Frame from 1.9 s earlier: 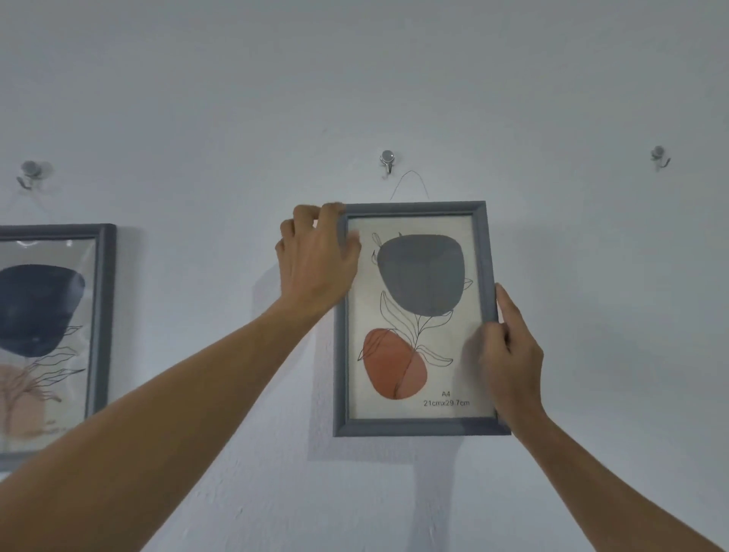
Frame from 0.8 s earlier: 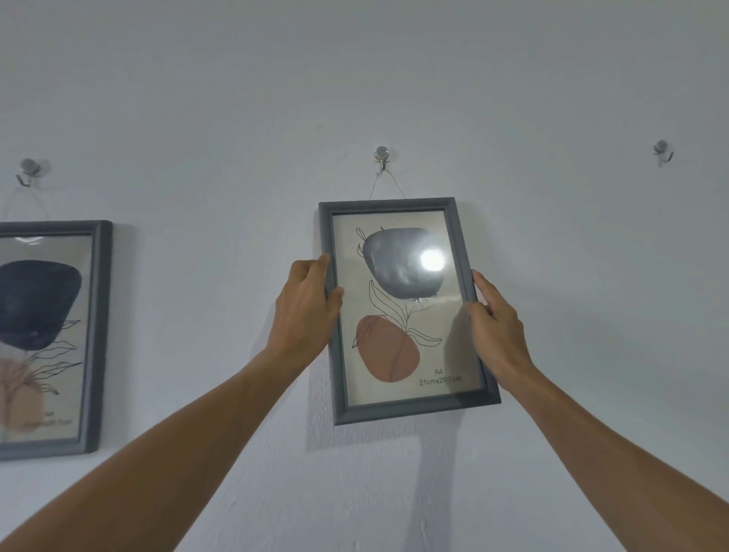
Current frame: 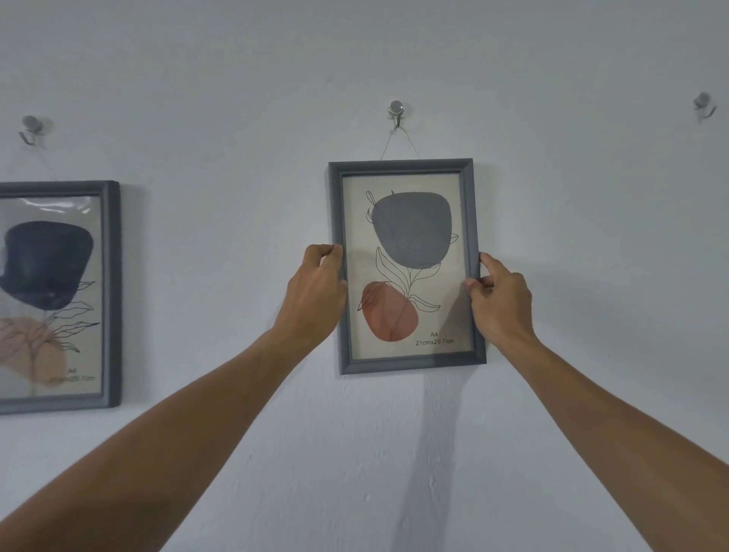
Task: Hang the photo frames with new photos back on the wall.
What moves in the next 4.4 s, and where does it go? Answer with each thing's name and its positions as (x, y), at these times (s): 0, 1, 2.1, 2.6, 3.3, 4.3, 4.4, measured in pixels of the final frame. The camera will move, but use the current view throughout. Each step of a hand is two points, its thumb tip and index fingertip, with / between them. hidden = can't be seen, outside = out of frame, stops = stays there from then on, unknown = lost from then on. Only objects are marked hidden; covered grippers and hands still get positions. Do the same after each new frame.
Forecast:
left hand: (337, 276)/(336, 244) outside unknown
right hand: (470, 278)/(483, 253) outside unknown

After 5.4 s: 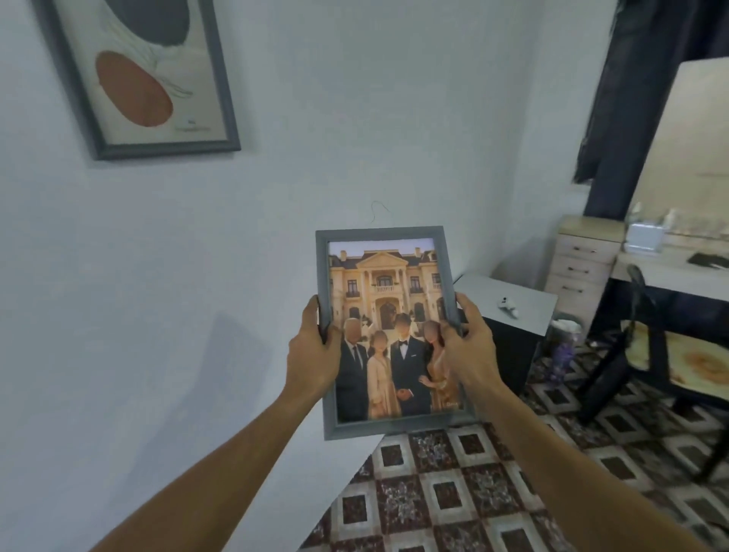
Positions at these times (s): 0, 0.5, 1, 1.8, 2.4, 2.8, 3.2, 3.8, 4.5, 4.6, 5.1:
gray frame with family and mansion photo: (391, 328) (403, 238) (416, 170) (397, 68) (387, 71) (377, 61) (374, 66) (368, 75) (366, 72) (365, 72) (373, 70)
left hand: (337, 318)/(321, 293) (364, 227)/(347, 197) (389, 158)/(371, 131) (372, 45)/(358, 9) (388, 19)/outside (381, 12)/outside (380, 6)/outside (372, 32)/outside (365, 74)/(359, 25) (366, 74)/(360, 26) (366, 77)/(356, 55)
right hand: (446, 321)/(451, 292) (449, 234)/(458, 210) (451, 165)/(456, 144) (429, 65)/(433, 36) (416, 61)/(419, 38) (407, 53)/(410, 31) (406, 56)/(409, 34) (393, 75)/(397, 56) (389, 78)/(393, 64) (389, 79)/(391, 66) (395, 84)/(403, 65)

